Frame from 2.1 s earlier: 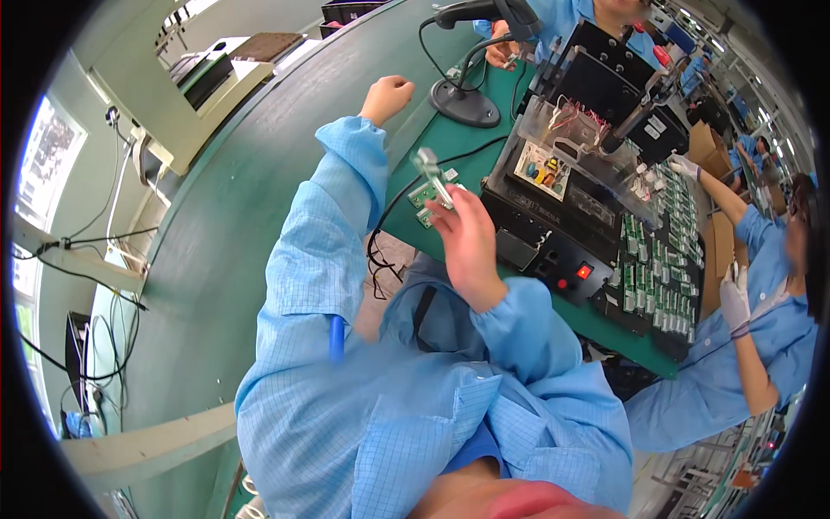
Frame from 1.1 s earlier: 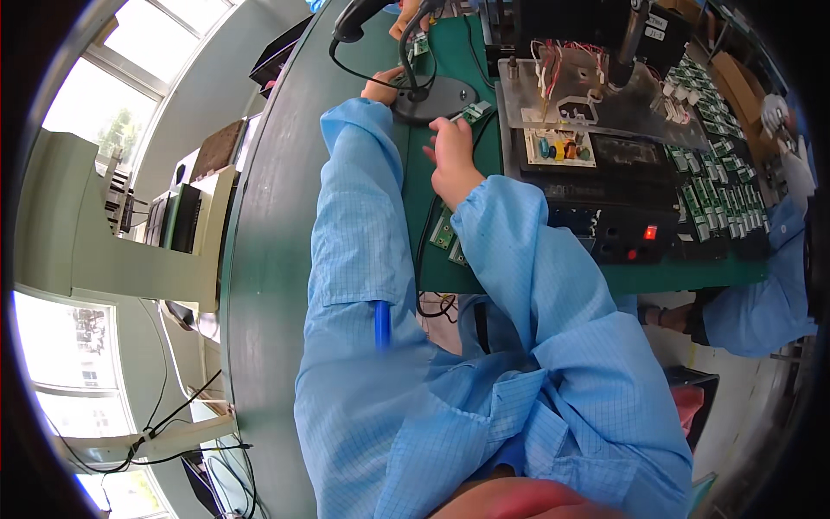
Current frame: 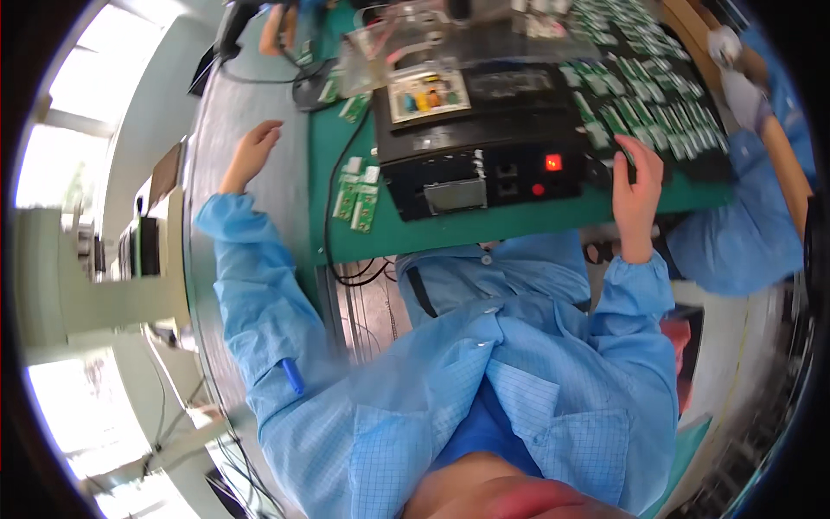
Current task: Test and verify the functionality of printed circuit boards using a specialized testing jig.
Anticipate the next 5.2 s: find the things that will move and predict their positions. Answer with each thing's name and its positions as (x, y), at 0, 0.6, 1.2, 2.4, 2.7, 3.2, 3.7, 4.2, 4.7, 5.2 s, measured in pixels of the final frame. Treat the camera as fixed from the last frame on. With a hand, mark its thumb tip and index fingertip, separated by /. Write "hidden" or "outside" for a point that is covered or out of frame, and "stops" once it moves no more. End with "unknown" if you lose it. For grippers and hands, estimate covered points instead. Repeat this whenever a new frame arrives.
green circuit board with white connectors: hidden hidden (592, 155) (483, 85) (481, 86) (510, 81) stops
left hand: (276, 130)/(282, 122) (346, 113)/(337, 106) (354, 113)/(350, 107) (322, 128)/(328, 120) (262, 56)/(269, 42) unknown
right hand: (621, 156)/(619, 137) (597, 150)/(586, 134) (601, 134)/(589, 120) (492, 87)/(483, 71) (490, 85)/(482, 69) (507, 202)/(494, 193) (536, 188)/(522, 177) (572, 94)/(567, 45) (546, 75)/outside (536, 100)/(532, 28)

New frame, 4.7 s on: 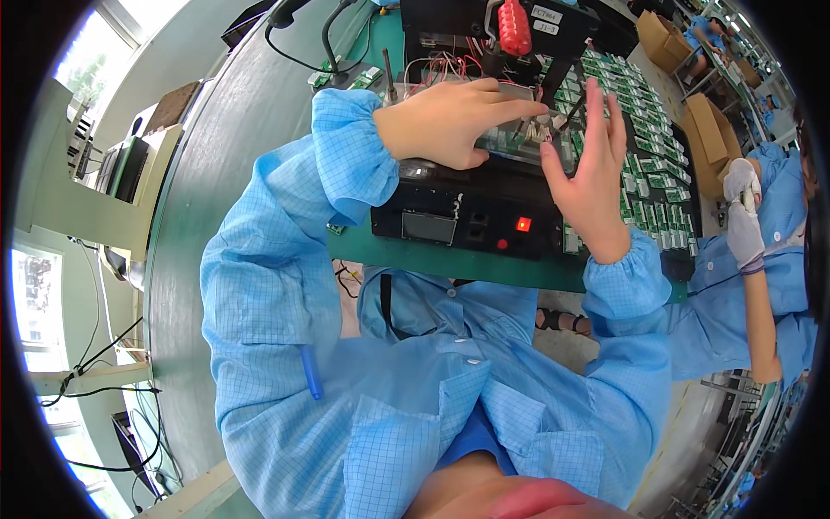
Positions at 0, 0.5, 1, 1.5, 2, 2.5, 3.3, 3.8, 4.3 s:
right hand: (547, 147)/(583, 85) (530, 166)/(551, 104) (530, 164)/(548, 102) (533, 158)/(551, 95) (534, 162)/(551, 96) (533, 159)/(551, 95) (537, 154)/(574, 84) (532, 167)/(548, 101) (529, 169)/(549, 102)

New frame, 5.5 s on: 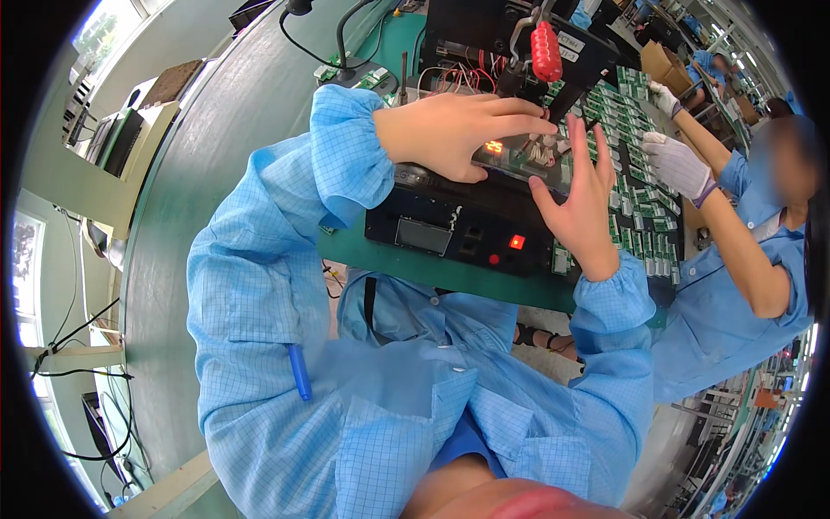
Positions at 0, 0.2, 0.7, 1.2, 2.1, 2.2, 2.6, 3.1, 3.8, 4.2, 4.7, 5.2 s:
green circuit board with white connectors: (516, 160) (516, 160) (516, 160) (516, 160) (516, 160) (516, 160) (516, 160) (516, 160) (516, 160) (511, 155) (519, 219) (372, 29)
left hand: (480, 168)/(555, 132) (486, 178)/(555, 145) (548, 211)/(553, 188) (558, 216)/(568, 194) (565, 223)/(574, 186) (560, 223)/(568, 188) (563, 222)/(574, 191) (552, 229)/(561, 198) (509, 209)/(516, 181) (502, 166)/(493, 145) (480, 216)/(481, 208) (376, 28)/(383, 28)
right hand: (539, 180)/(576, 118) (546, 181)/(578, 123) (541, 161)/(579, 94) (512, 173)/(535, 109) (507, 183)/(537, 116) (510, 180)/(541, 112) (509, 178)/(536, 112) (522, 161)/(540, 110) outside outside (621, 230)/(611, 221) (573, 270)/(568, 264)

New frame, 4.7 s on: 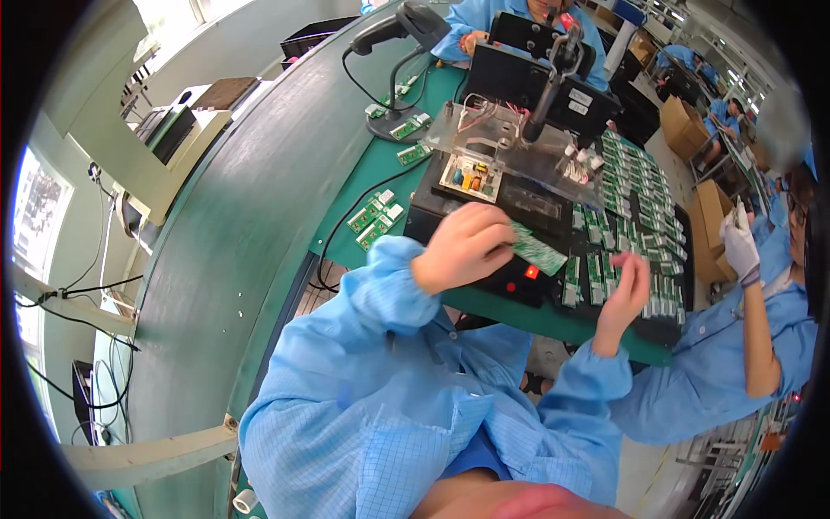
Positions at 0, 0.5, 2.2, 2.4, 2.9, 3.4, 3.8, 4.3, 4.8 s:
green circuit board with white connectors: (534, 249) (416, 76) (253, 199) (241, 207) (272, 158) (284, 146) (339, 109) (430, 67) (421, 74)
green circuit board with white connectors: (572, 282) (572, 282) (573, 278) (571, 283) (572, 276) (572, 278) (571, 278) (570, 278) (558, 294)
left hand: (501, 240)/(502, 230) (422, 75)/(427, 76) (239, 199)/(237, 203) (240, 212)/(238, 213) (278, 172)/(275, 171) (298, 159)/(296, 158) (353, 113)/(354, 116) (430, 67)/(436, 67) (422, 71)/(430, 73)
right hand: (625, 258)/(616, 252) (582, 302)/(578, 297) (563, 298)/(559, 286) (558, 305)/(555, 294) stops

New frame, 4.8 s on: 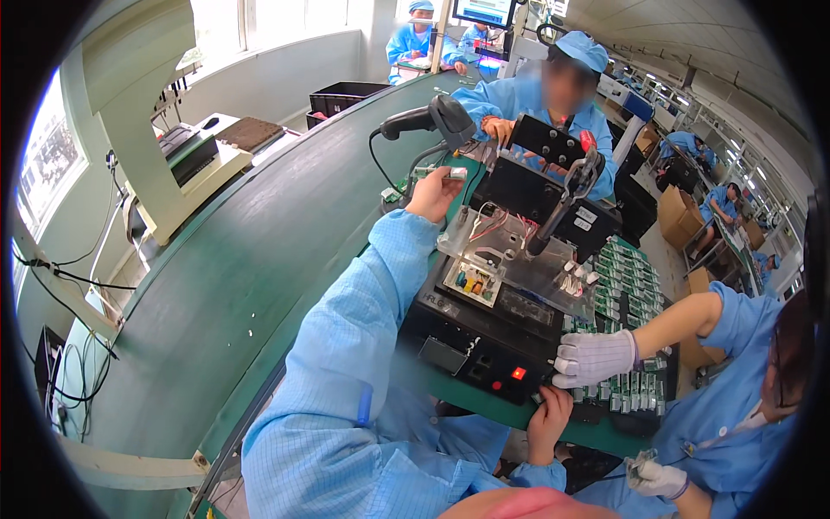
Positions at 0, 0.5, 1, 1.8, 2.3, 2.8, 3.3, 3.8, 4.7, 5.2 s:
green circuit board with white connectors: (444, 173) (295, 236) (279, 244) stops
green circuit board with white connectors: (541, 394) (540, 402) (529, 381) (522, 299) (509, 294) (527, 308) stops
left hand: (443, 164)/(450, 167) (270, 236)/(267, 234) (228, 199)/(224, 188) (576, 121)/(566, 132) (595, 130)/(588, 141) (633, 164)/(626, 163) (532, 229)/(568, 211) (515, 309)/(537, 283) (514, 318)/(550, 259) (511, 314)/(541, 278)
right hand: (545, 404)/(542, 390) (539, 412)/(537, 400) (527, 386)/(531, 371) (510, 293)/(512, 285) (506, 290)/(507, 283) (474, 404)/(470, 386) outside/(537, 516) (566, 375)/(572, 358) (550, 317)/(590, 276) (533, 323)/(566, 276)

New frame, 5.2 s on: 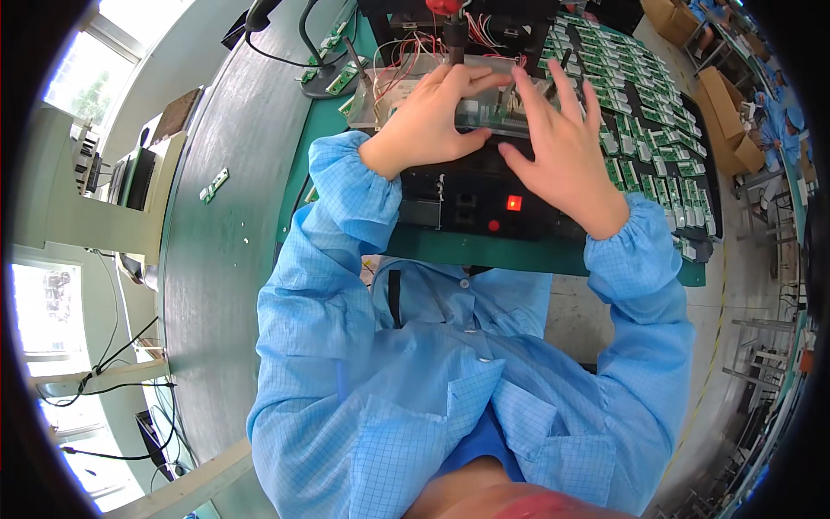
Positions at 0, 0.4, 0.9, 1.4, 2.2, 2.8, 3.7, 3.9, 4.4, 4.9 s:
left hand: (480, 131)/(496, 74) (483, 131)/(492, 56) (482, 133)/(495, 51) (484, 138)/(497, 51) (479, 142)/(499, 55) (480, 142)/(502, 59) (481, 142)/(507, 63) (480, 141)/(507, 63) (480, 140)/(506, 64) (480, 138)/(509, 71)
right hand: (510, 133)/(521, 60) (516, 141)/(522, 65) (515, 135)/(523, 56) (513, 131)/(519, 57) (533, 115)/(565, 35) (531, 131)/(561, 55) (534, 125)/(554, 54) (533, 126)/(549, 55) (547, 147)/(559, 87) (519, 212)/(530, 164)

